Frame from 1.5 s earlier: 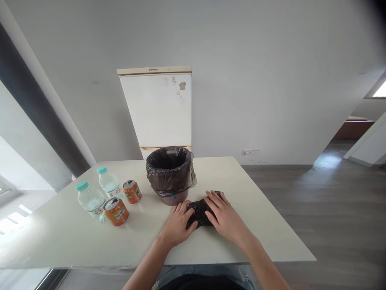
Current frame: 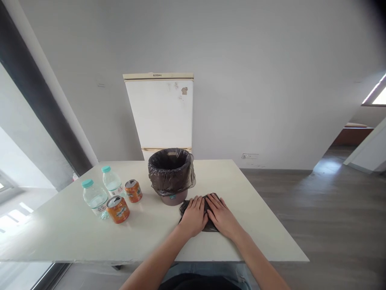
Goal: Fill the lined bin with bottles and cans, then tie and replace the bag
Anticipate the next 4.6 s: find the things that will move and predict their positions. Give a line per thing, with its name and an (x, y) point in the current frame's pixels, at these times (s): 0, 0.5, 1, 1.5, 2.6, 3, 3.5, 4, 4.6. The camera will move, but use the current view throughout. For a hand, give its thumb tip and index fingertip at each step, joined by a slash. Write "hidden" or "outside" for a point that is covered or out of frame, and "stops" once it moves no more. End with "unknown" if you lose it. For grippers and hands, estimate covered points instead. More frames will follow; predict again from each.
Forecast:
spare black plastic bag: (204, 214) (203, 211) (204, 213) (203, 215) (202, 225) (200, 229) (198, 230) (195, 227) (190, 224)
left hand: (206, 214)/(206, 199) (206, 214)/(205, 200) (207, 214)/(205, 200) (198, 231)/(200, 219) (181, 228)/(185, 215) (198, 237)/(199, 219) (189, 237)/(192, 224) (178, 229)/(188, 214) (210, 239)/(208, 219)
right hand: (209, 210)/(205, 199) (209, 211)/(205, 199) (209, 211)/(205, 199) (214, 229)/(210, 216) (217, 225)/(214, 211) (200, 247)/(197, 219) (202, 240)/(198, 215) (208, 236)/(201, 217) (209, 235)/(202, 214)

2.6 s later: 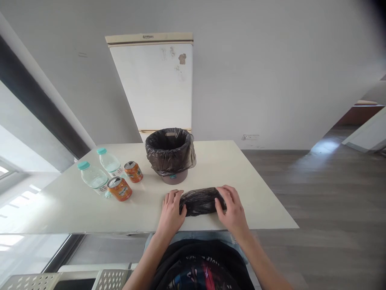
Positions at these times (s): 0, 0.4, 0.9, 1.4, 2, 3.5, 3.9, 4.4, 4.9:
spare black plastic bag: (201, 201) (199, 205) (197, 205) (194, 203) (190, 201) (191, 201) (194, 202) (194, 203) (205, 198)
left hand: (181, 204)/(185, 193) (198, 211)/(199, 196) (189, 212)/(192, 201) (179, 205)/(187, 192) (209, 212)/(207, 195) (181, 207)/(172, 188) (179, 207)/(174, 189) (183, 210)/(179, 198) (195, 213)/(193, 200)
right hand: (215, 201)/(213, 189) (200, 219)/(196, 197) (202, 213)/(197, 193) (207, 210)/(200, 194) (208, 209)/(201, 192) (206, 209)/(201, 191) (213, 200)/(211, 189) (209, 196)/(212, 198) (212, 190)/(212, 183)

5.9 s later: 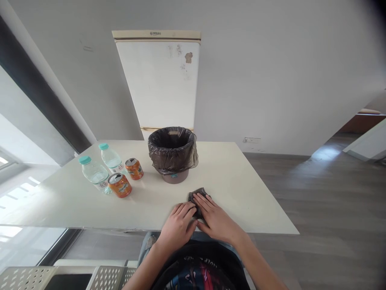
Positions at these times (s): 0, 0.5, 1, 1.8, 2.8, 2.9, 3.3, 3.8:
spare black plastic bag: (198, 202) (199, 204) (195, 204) (196, 203) (227, 187) (227, 187) (233, 189) (233, 189)
left hand: (194, 221)/(198, 212) (192, 216)/(192, 215) (181, 204)/(185, 203) (185, 205)/(186, 204) stops
right hand: (197, 223)/(192, 199) (206, 205)/(197, 192) (188, 213)/(181, 197) (188, 213)/(182, 198) (223, 191)/(219, 179) (223, 191)/(219, 179) (220, 168)/(220, 177) (204, 169)/(205, 175)

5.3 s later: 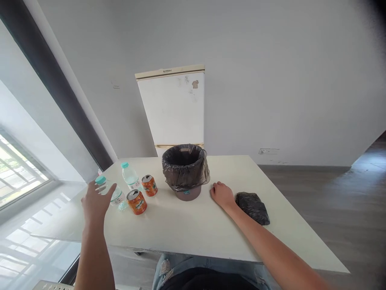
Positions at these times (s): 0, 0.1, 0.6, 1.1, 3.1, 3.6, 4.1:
clear bottle with teal cap: hidden (91, 192) (160, 135) (190, 157) (185, 159) stops
clear bottle with teal cap: (131, 178) (131, 178) (131, 178) (131, 178) hidden (196, 147) (199, 157)

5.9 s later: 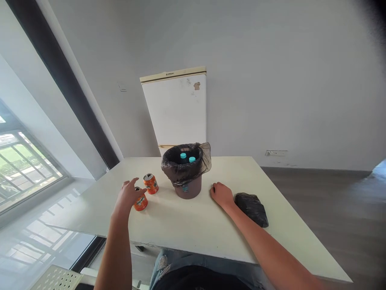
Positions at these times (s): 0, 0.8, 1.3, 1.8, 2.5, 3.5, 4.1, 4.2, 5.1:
orange soda can: (140, 200) (164, 149) (177, 159) hidden hidden hidden hidden hidden hidden
orange soda can: (151, 184) (151, 184) (151, 184) (151, 184) (151, 184) (174, 152) (179, 158) (179, 158) (175, 159)
left hand: (144, 187)/(138, 178) (162, 147)/(158, 139) (179, 163)/(179, 159) (176, 167)/(179, 165) (151, 178)/(147, 167) (175, 150)/(170, 141) (181, 163)/(178, 155) (181, 163)/(178, 158) (166, 154)/(166, 153)

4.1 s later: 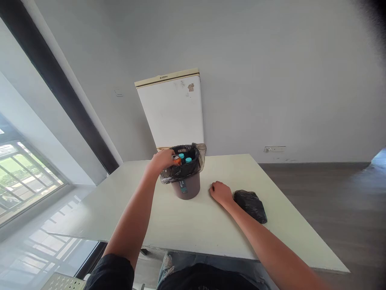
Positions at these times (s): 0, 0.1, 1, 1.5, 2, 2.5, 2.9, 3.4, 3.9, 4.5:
spare black plastic bag: (250, 205) (250, 205) (250, 205) (250, 205) (250, 205) (215, 210) (241, 204) (235, 200) stops
black bin liner: (183, 166) (183, 166) (181, 166) (181, 166) (179, 165) (178, 165) (179, 166) (179, 166) (177, 164) (177, 157)
left hand: (178, 165)/(175, 157) (178, 165)/(175, 160) (163, 156)/(162, 155) (158, 173)/(161, 179) (150, 170)/(148, 172) (147, 169)/(148, 171) (139, 182)/(141, 184) (148, 173)/(154, 177) (146, 161)/(148, 164) (136, 153)/(139, 154)
right hand: (213, 187)/(213, 192) (213, 187)/(213, 191) (213, 187)/(213, 191) (212, 187)/(213, 192) (213, 174)/(215, 178) (212, 217)/(203, 206) (240, 201)/(233, 192) (220, 207)/(215, 199) (202, 152)/(204, 157) (205, 138)/(211, 140)

